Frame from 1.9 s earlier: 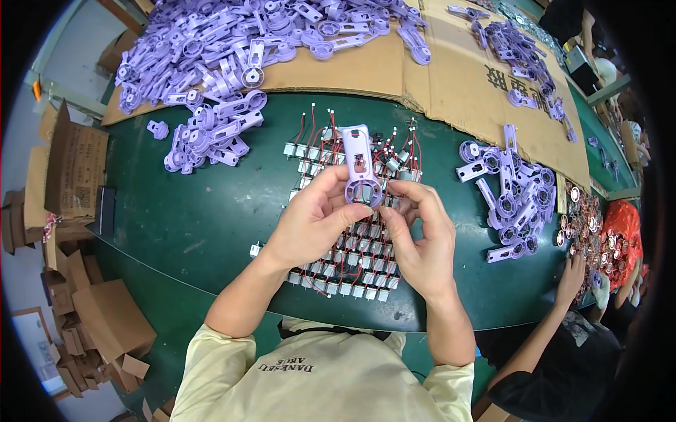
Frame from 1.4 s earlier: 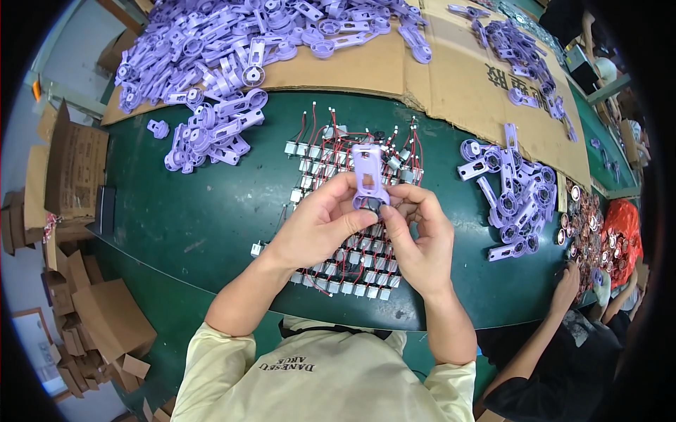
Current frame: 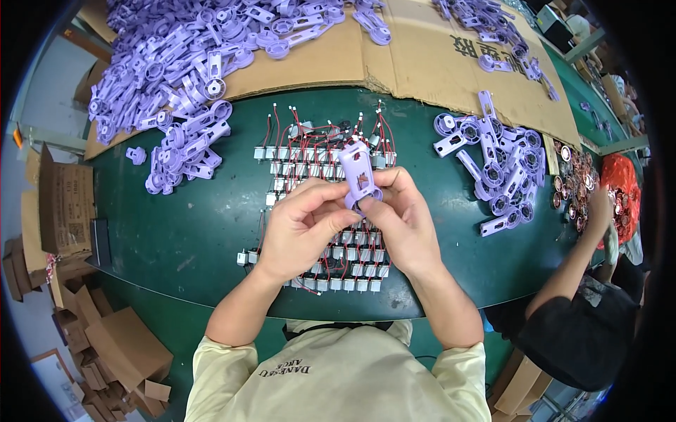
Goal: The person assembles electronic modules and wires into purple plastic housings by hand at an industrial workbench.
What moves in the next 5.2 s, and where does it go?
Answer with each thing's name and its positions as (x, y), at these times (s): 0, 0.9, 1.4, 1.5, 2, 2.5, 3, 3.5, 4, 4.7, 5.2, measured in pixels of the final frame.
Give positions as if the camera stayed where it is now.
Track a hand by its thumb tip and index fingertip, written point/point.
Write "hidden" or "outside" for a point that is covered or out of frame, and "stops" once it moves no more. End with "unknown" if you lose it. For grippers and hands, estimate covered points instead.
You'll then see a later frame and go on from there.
purple plastic housing: (360, 177) (402, 153) (484, 163) stops
purple plastic housing: hidden hidden (171, 157) (174, 160) (287, 156) (332, 166) (333, 170) (338, 173) (330, 176) (343, 172) (325, 173)
small motor with wires: (365, 204) (415, 174) hidden hidden hidden hidden hidden hidden hidden hidden hidden
small motor with wires: hidden hidden hidden hidden (372, 159) hidden hidden hidden (385, 212) (363, 197) (343, 193)
left hand: (350, 218)/(353, 189) (328, 192)/(318, 161) (185, 154)/(173, 146) (186, 155)/(176, 149) (277, 153)/(289, 151) (329, 187)/(332, 166) (336, 196)/(335, 169) (340, 197)/(338, 176) (336, 196)/(331, 177) (345, 206)/(341, 179) (343, 200)/(339, 165)
right hand: (363, 199)/(366, 183) (418, 174)/(422, 164) (424, 155)/(427, 145) (411, 167)/(414, 165) (384, 170)/(381, 162) (362, 203)/(368, 203) (359, 205)/(365, 207) (359, 203)/(361, 193) (356, 204)/(361, 184) (358, 211)/(364, 188) (363, 203)/(366, 180)

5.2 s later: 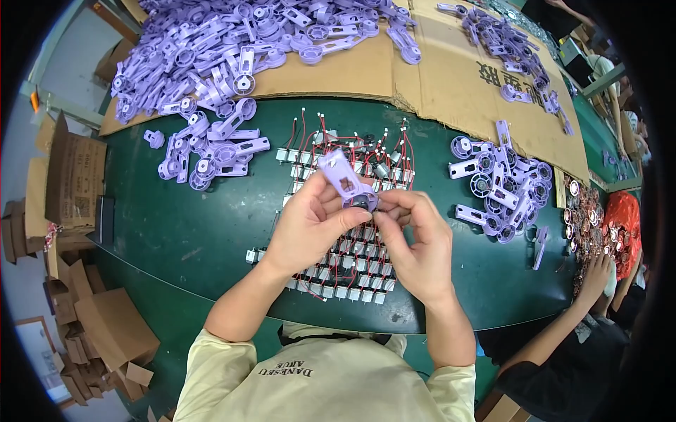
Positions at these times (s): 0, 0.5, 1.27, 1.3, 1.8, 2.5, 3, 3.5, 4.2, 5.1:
purple plastic housing: (348, 183) (352, 184) (380, 185) (381, 185) (373, 184) (490, 157) hidden hidden hidden hidden
purple plastic housing: (245, 149) (245, 149) (245, 149) (245, 149) (245, 149) (246, 148) (272, 129) (326, 150) (371, 189) (361, 175)
small motor with wires: (362, 205) (358, 210) (382, 212) (383, 212) (376, 210) hidden hidden hidden hidden hidden
small motor with wires: hidden hidden hidden hidden hidden hidden (406, 211) (344, 203) (390, 211) (402, 225)
left hand: (361, 211)/(361, 176) (363, 218)/(366, 192) (366, 221)/(373, 198) (365, 221)/(373, 197) (369, 225)/(363, 204) (246, 150)/(236, 139) (277, 151)/(273, 135) (313, 163)/(325, 152) (352, 195)/(364, 191) (354, 199)/(359, 172)
right hand: (380, 216)/(386, 194) (374, 219)/(379, 200) (384, 206)/(384, 191) (382, 206)/(383, 190) (375, 213)/(379, 191) (489, 176)/(499, 169) (414, 210)/(421, 213) (359, 221)/(357, 211) (396, 182)/(386, 178) (376, 208)/(381, 210)

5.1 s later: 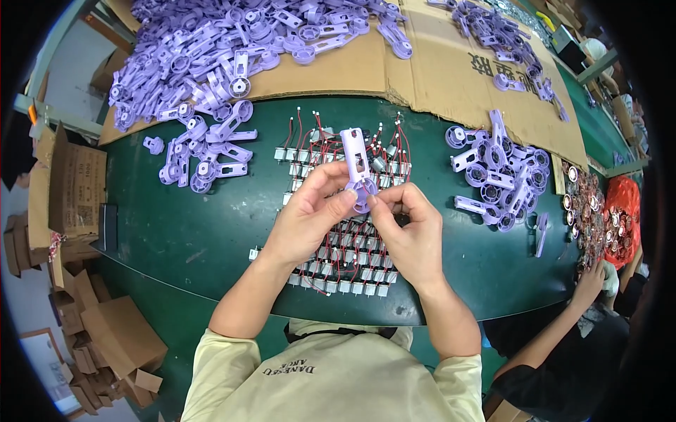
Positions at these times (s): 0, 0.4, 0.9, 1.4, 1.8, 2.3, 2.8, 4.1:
purple plastic housing: (358, 170) (360, 174) (364, 180) (343, 162) (363, 169) (370, 174) (363, 175) (375, 177)
small motor with wires: (400, 217) (401, 215) (406, 215) (391, 198) (380, 195) (380, 201) (368, 200) (384, 200)
left hand: (352, 193)/(356, 167) (354, 196)/(359, 168) (367, 206)/(367, 180) (351, 187)/(342, 158) (362, 201)/(348, 161) (366, 213)/(365, 185) (365, 205)/(366, 183) (372, 216)/(373, 190)
right hand: (374, 201)/(379, 203) (372, 202)/(380, 205) (377, 199)/(381, 196) (385, 206)/(392, 187) (379, 207)/(386, 187) (383, 203)/(389, 189) (379, 209)/(383, 193) (383, 199)/(383, 184)

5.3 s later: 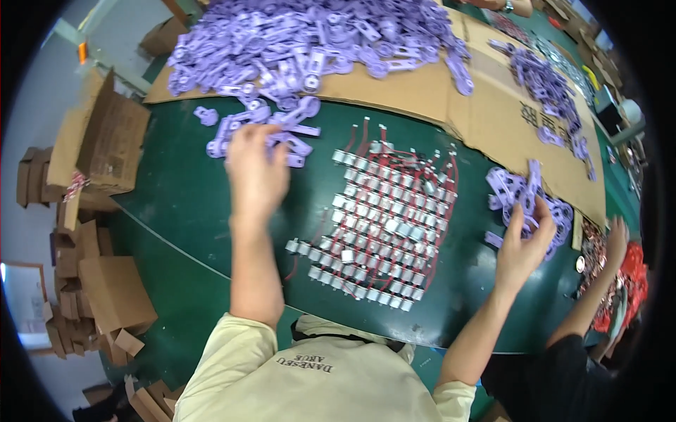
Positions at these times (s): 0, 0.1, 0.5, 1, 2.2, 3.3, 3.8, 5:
purple plastic housing: hidden hidden (285, 146) (358, 143) (407, 190) (411, 201) (413, 202) (393, 178)
small motor with wires: hidden hidden (412, 236) (412, 233) (437, 251) hidden (437, 252) (422, 229)
left hand: (283, 146)/(274, 129) (264, 157)/(252, 128) (276, 152)/(263, 134) (344, 157)/(348, 155) (398, 207)/(404, 186) (408, 214)/(411, 200) (410, 218)/(414, 202) (396, 203)/(393, 177)
right hand: (522, 207)/(538, 200) (492, 208)/(497, 197) (422, 248)/(413, 229) (421, 233)/(416, 225) (420, 235)/(420, 241) (424, 229)/(431, 227) (422, 232)/(429, 234) (417, 234)/(421, 225)

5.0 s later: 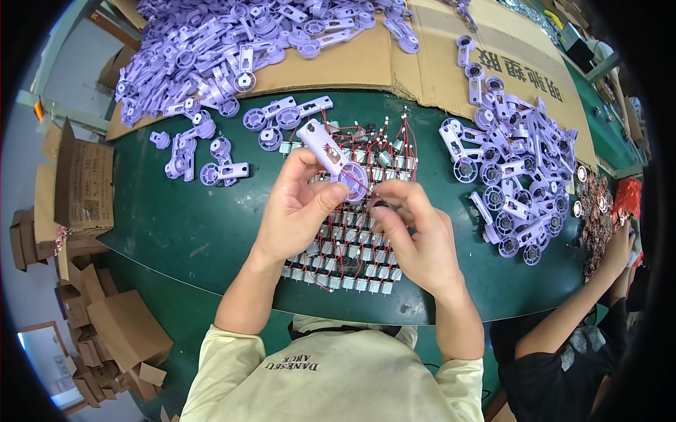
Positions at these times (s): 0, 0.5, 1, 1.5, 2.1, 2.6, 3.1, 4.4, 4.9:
purple plastic housing: (333, 160) (357, 177) (373, 173) (354, 176) (371, 168) (382, 180) (378, 173) hidden hidden
purple plastic housing: (270, 132) (270, 132) (270, 132) (270, 132) (270, 132) (270, 132) (270, 132) (268, 136) (307, 140)
small motor with wires: (380, 208) (386, 199) (381, 200) (366, 202) (377, 195) (391, 204) (385, 199) hidden hidden
small motor with wires: hidden hidden hidden hidden hidden hidden hidden (381, 158) (401, 198)
left hand: (342, 187)/(334, 160) (361, 212)/(354, 171) (369, 214)/(367, 185) (366, 213)/(372, 178) (360, 201)/(368, 174) (372, 218)/(376, 196) (367, 210)/(369, 188) (272, 145)/(265, 127) (291, 154)/(303, 143)
right hand: (376, 215)/(379, 204) (379, 215)/(386, 191) (382, 211)/(389, 193) (377, 209)/(384, 189) (394, 192)/(389, 177) (389, 201)/(393, 185) (384, 201)/(388, 178) (386, 172)/(383, 152) (401, 189)/(394, 183)

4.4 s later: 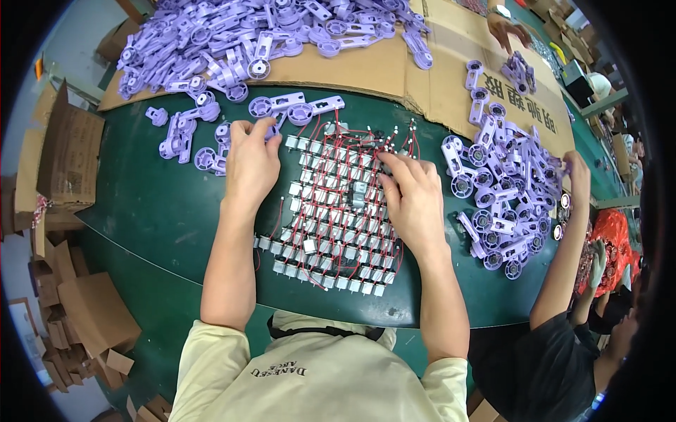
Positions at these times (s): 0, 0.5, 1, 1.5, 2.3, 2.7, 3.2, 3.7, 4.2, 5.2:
purple plastic housing: (272, 129) (319, 137) (363, 167) (363, 169) (364, 171) (374, 181) (375, 182) (375, 185) (363, 172) (363, 175)
small motor with wires: (384, 165) (403, 205) hidden hidden hidden hidden hidden hidden (386, 220) (388, 207)
left hand: (275, 138)/(270, 119) (302, 149)/(313, 140) (343, 183)/(359, 168) (350, 186)/(358, 166) (362, 202)/(362, 171) (371, 213)/(373, 180) (372, 214)/(375, 182) (375, 225)/(378, 187) (369, 206)/(362, 174) (372, 219)/(363, 163)
right hand: (387, 179)/(387, 158) (404, 196)/(398, 189) (392, 210)/(399, 202) (387, 212)/(395, 205) (379, 214)/(385, 216) (385, 211)/(394, 212) (383, 213)/(393, 218) (385, 211)/(392, 210) (373, 225)/(390, 206) (381, 218)/(391, 200)

